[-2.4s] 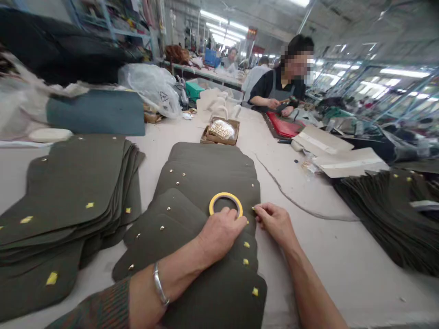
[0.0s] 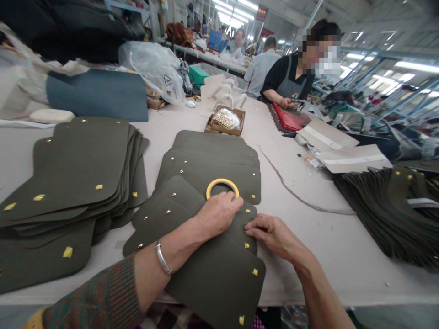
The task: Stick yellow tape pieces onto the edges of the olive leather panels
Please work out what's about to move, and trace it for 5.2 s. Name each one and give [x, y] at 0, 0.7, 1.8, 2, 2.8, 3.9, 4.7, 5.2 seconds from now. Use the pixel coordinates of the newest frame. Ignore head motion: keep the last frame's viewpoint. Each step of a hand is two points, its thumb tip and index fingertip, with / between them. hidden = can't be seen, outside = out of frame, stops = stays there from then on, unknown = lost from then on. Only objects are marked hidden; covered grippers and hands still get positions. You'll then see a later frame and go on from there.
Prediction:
yellow tape roll: [222, 192] [223, 190] [235, 193] [232, 193] [224, 190] [221, 182] [225, 187] [219, 184]
left hand: [236, 208]/[236, 209] [239, 205]/[239, 207] [246, 206]/[252, 206] [247, 204]/[246, 209] [237, 206]/[236, 208] [232, 196]/[234, 198] [236, 201]/[244, 192] [235, 195]/[236, 199]
right hand: [249, 232]/[245, 237] [257, 207]/[255, 201] [258, 208]/[252, 209] [256, 208]/[250, 209] [252, 202]/[250, 207] [252, 211]/[249, 217] [245, 201]/[237, 202] [242, 196]/[239, 198]

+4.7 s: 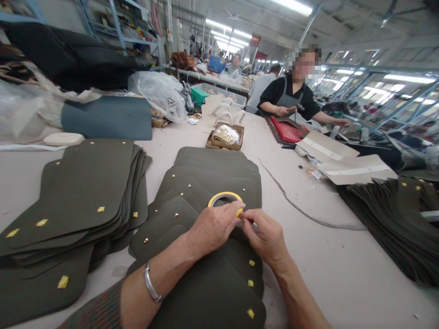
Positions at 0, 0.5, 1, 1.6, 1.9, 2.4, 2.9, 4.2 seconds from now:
yellow tape roll: [226, 205] [219, 202] [221, 193] [213, 195] [213, 196] [211, 196] [211, 197] [224, 206]
left hand: [237, 219]/[245, 209] [236, 212]/[237, 216] [232, 208]/[232, 208] [227, 210]/[227, 210] [225, 211]/[226, 211] [224, 211]/[226, 211] [223, 210]/[226, 211] [236, 221]/[244, 209]
right hand: [246, 220]/[239, 220] [244, 214]/[241, 215] [254, 209]/[252, 210] [243, 216]/[240, 220] [241, 215]/[238, 217] [244, 217]/[241, 218] [241, 213]/[240, 217] [246, 222]/[239, 222]

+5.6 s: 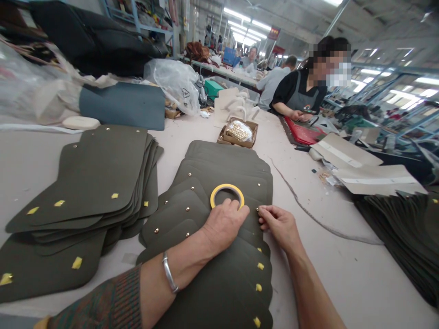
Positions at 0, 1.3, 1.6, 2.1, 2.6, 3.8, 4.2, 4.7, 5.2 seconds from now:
left hand: [238, 215]/[241, 217] [237, 214]/[240, 215] [239, 213]/[240, 215] [239, 214]/[241, 214] [239, 214]/[241, 214] [242, 214]/[247, 204] [242, 213]/[247, 205] [240, 213]/[246, 206] [241, 216]/[248, 209]
right hand: [258, 208]/[257, 211] [257, 212]/[255, 213] [257, 211]/[254, 209] [267, 211]/[266, 204] [259, 211]/[256, 209] [254, 223]/[246, 213] [252, 225]/[245, 214] [249, 225]/[243, 214] [251, 221]/[256, 207]

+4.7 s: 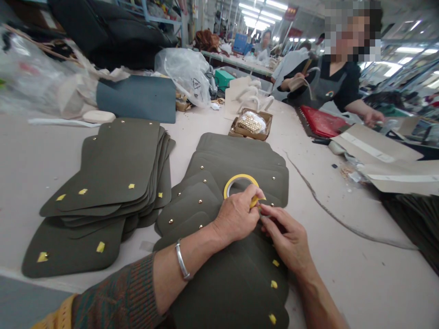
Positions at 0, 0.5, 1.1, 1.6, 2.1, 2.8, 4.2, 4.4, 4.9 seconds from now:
yellow tape roll: [241, 190] [242, 192] [243, 194] [240, 193] [240, 194] [239, 194] [246, 194] stops
left hand: [255, 207]/[262, 201] [256, 210]/[263, 204] [256, 214]/[265, 208] [252, 213]/[261, 207] [253, 213]/[261, 207] [251, 213]/[259, 208] [262, 211]/[275, 195] [262, 214]/[272, 196] [262, 212]/[262, 214]
right hand: [265, 220]/[258, 209] [266, 216]/[272, 202] [266, 218]/[273, 203] [281, 209]/[287, 198] [274, 205]/[279, 194] [277, 202]/[282, 198] [277, 214]/[272, 205] [274, 215]/[269, 208] [275, 217]/[269, 219]

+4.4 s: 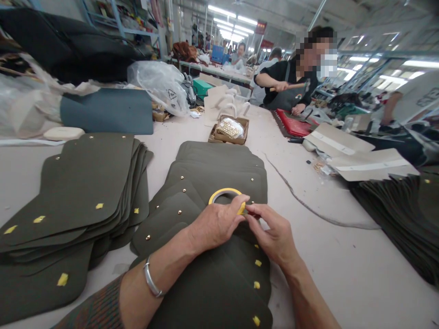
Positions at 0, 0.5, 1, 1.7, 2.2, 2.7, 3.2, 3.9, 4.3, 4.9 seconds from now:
yellow tape roll: [227, 201] [225, 200] [227, 197] [224, 197] [226, 198] [219, 188] [228, 196] [225, 196] [232, 196] [221, 195]
left hand: [241, 218]/[248, 199] [240, 215]/[241, 217] [241, 215]/[241, 217] [236, 214]/[239, 214] [238, 213]/[240, 215] [236, 204]/[234, 208] [240, 209]/[249, 201] [240, 210]/[242, 212] [245, 212]/[243, 218] [233, 211]/[237, 212]
right hand: [251, 217]/[245, 211] [252, 219]/[247, 221] [261, 203]/[261, 205] [254, 201]/[256, 197] [256, 204]/[249, 204] [252, 202]/[248, 202] [254, 213]/[249, 211] [251, 214]/[246, 216] [254, 202]/[254, 207] [254, 198]/[253, 201]

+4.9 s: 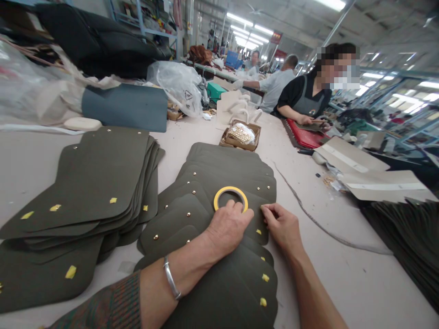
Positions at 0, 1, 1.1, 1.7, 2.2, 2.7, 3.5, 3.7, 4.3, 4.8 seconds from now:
left hand: [242, 218]/[245, 220] [240, 218]/[243, 221] [241, 218]/[243, 220] [248, 218]/[260, 201] [247, 217]/[250, 217] [249, 212]/[247, 214] [237, 218]/[241, 220] [237, 218]/[241, 219] [239, 214]/[241, 216] [247, 214]/[255, 211]
right hand: [264, 208]/[261, 210] [262, 205]/[259, 206] [262, 203]/[260, 206] [261, 219]/[257, 212] [258, 221]/[253, 222] [269, 210]/[269, 210] [258, 219]/[255, 223] [256, 217]/[254, 221] [257, 219]/[254, 219] [259, 224]/[254, 227]

